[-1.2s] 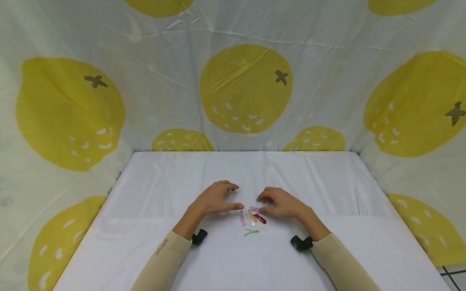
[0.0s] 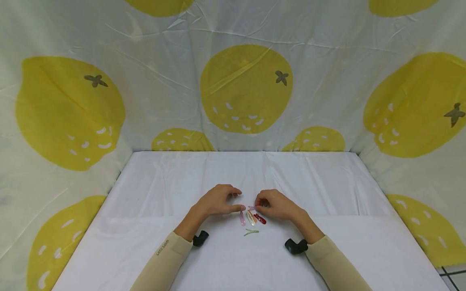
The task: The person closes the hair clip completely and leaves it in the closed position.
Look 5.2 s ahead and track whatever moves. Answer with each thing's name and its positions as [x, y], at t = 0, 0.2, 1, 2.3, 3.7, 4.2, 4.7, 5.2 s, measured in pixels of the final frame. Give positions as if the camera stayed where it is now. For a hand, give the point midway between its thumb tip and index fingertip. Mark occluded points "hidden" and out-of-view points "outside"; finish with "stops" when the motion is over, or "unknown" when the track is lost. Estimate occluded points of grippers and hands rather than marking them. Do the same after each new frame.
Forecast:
pink snap hair clip: [253, 208] [253, 205] [248, 194] [244, 180] stops
left hand: [238, 203] [238, 202] [240, 196] [236, 181] stops
right hand: [252, 210] [251, 208] [246, 197] [243, 182] stops

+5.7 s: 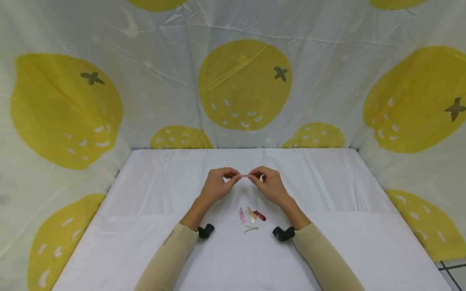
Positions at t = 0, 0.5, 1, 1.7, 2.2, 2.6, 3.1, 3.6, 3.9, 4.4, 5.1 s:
pink snap hair clip: [245, 176] [243, 172] [243, 169] stops
left hand: [236, 177] [234, 174] [235, 169] [234, 168] [234, 167] [234, 167] [232, 168] [231, 170] [229, 172] [228, 181] [230, 192]
right hand: [244, 177] [243, 172] [244, 169] [243, 168] [244, 167] [244, 167] [246, 171] [248, 174] [252, 176] [256, 184] [257, 194]

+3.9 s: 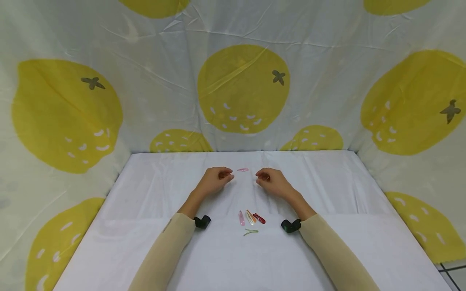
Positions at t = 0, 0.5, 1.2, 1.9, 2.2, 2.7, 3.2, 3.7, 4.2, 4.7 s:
left hand: [228, 175] [227, 184] [230, 195] [231, 205] [233, 209] [236, 213] stops
right hand: [252, 179] [256, 186] [257, 197] [257, 208] [256, 212] [254, 218] [254, 220] [254, 220] [256, 219] [253, 214]

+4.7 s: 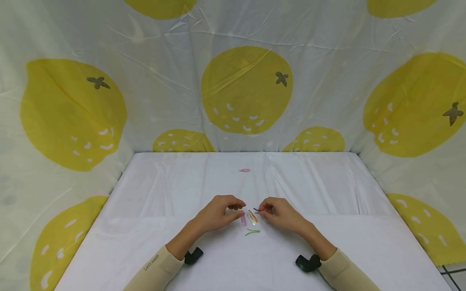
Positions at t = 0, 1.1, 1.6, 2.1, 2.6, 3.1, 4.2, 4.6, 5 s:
red snap hair clip: [258, 211] [251, 197] [251, 192] [250, 188] [249, 183] stops
left hand: [240, 212] [245, 201] [245, 194] [244, 190] [243, 185] stops
right hand: [255, 214] [249, 201] [248, 195] [246, 192] [246, 186] stops

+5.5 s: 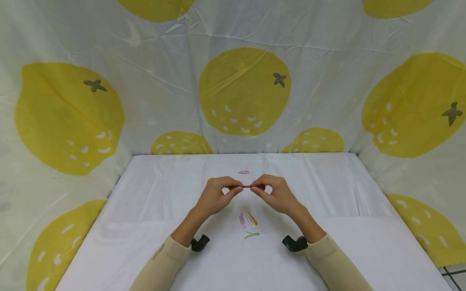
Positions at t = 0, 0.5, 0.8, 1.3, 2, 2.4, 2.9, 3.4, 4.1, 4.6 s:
red snap hair clip: [247, 187] [247, 188] [246, 188] [246, 188] [245, 186] [245, 183] [244, 176] stops
left hand: [238, 190] [239, 190] [239, 191] [238, 190] [237, 189] [236, 186] [235, 177] stops
right hand: [247, 190] [247, 191] [246, 191] [246, 192] [245, 189] [245, 185] [245, 178] stops

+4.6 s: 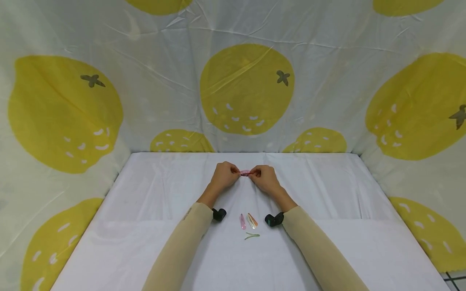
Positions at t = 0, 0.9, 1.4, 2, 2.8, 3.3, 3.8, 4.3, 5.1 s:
left hand: [234, 174] [234, 176] [231, 180] [228, 184] [225, 193] [226, 200] [230, 205] [234, 212] [236, 216]
right hand: [245, 175] [246, 176] [246, 180] [250, 183] [258, 189] [260, 196] [259, 203] [253, 211] [250, 221]

